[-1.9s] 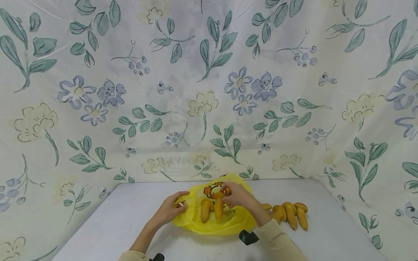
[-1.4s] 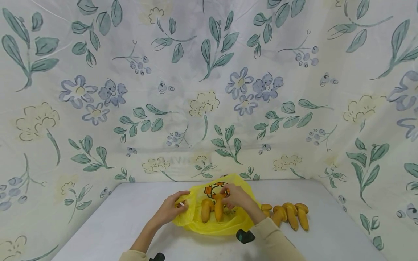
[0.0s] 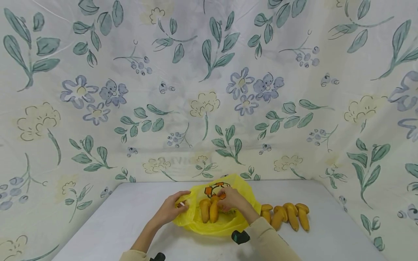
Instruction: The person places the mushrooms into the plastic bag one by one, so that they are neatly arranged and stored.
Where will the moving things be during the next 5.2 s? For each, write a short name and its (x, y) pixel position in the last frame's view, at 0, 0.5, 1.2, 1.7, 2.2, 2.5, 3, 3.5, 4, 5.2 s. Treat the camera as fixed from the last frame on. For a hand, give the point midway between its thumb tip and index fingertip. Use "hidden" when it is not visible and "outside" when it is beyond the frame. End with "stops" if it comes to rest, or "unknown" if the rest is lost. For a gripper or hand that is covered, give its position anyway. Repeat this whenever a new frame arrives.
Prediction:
right hand: (207, 199) (207, 200) (210, 198) (213, 197) (218, 195) (223, 197) (232, 198) (240, 199) (247, 199) (259, 196)

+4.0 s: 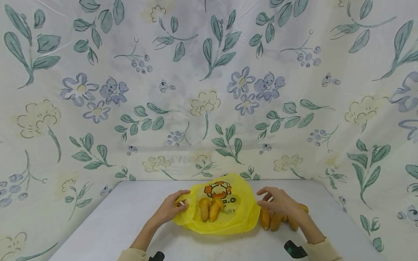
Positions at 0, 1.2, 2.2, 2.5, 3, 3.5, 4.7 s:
yellow-brown mushroom: (303, 213) (303, 213) (303, 213) (303, 213) (303, 213) (303, 218) (315, 220)
right hand: (246, 199) (259, 195) (270, 195) (273, 195) (279, 195) (283, 198) (294, 208)

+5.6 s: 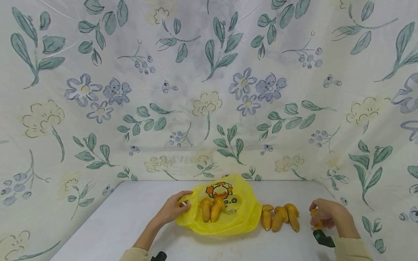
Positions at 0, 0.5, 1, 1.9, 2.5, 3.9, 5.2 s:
yellow-brown mushroom: (317, 220) (316, 220) (313, 219) (310, 215) (309, 212) (303, 208) (291, 205)
right hand: (298, 216) (297, 216) (294, 214) (289, 208) (288, 205) (281, 201) (271, 198)

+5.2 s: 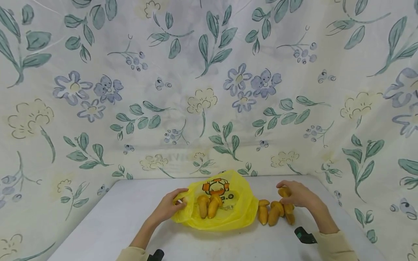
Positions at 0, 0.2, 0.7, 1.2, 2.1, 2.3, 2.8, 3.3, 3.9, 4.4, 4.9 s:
yellow-brown mushroom: (287, 200) (285, 199) (279, 198) (270, 196) (241, 195) (238, 196) (230, 198) (227, 201) (226, 203) stops
right hand: (267, 194) (265, 193) (259, 192) (251, 189) (224, 189) (220, 189) (214, 190) (212, 191) (211, 195) (212, 198) (213, 198)

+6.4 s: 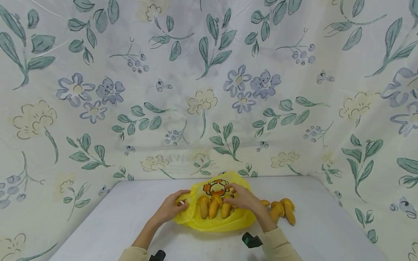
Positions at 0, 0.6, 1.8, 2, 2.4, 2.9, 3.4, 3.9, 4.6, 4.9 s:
right hand: (214, 192) (213, 191) (233, 192) (235, 192) (242, 194) (248, 195) (252, 193) (255, 192) (261, 193) (264, 194)

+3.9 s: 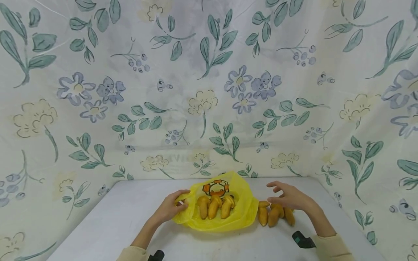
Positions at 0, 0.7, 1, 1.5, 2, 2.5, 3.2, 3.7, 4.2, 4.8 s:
right hand: (255, 193) (261, 194) (264, 195) (268, 197) (271, 200) (270, 206) (270, 207) (270, 207) (270, 207) (274, 206)

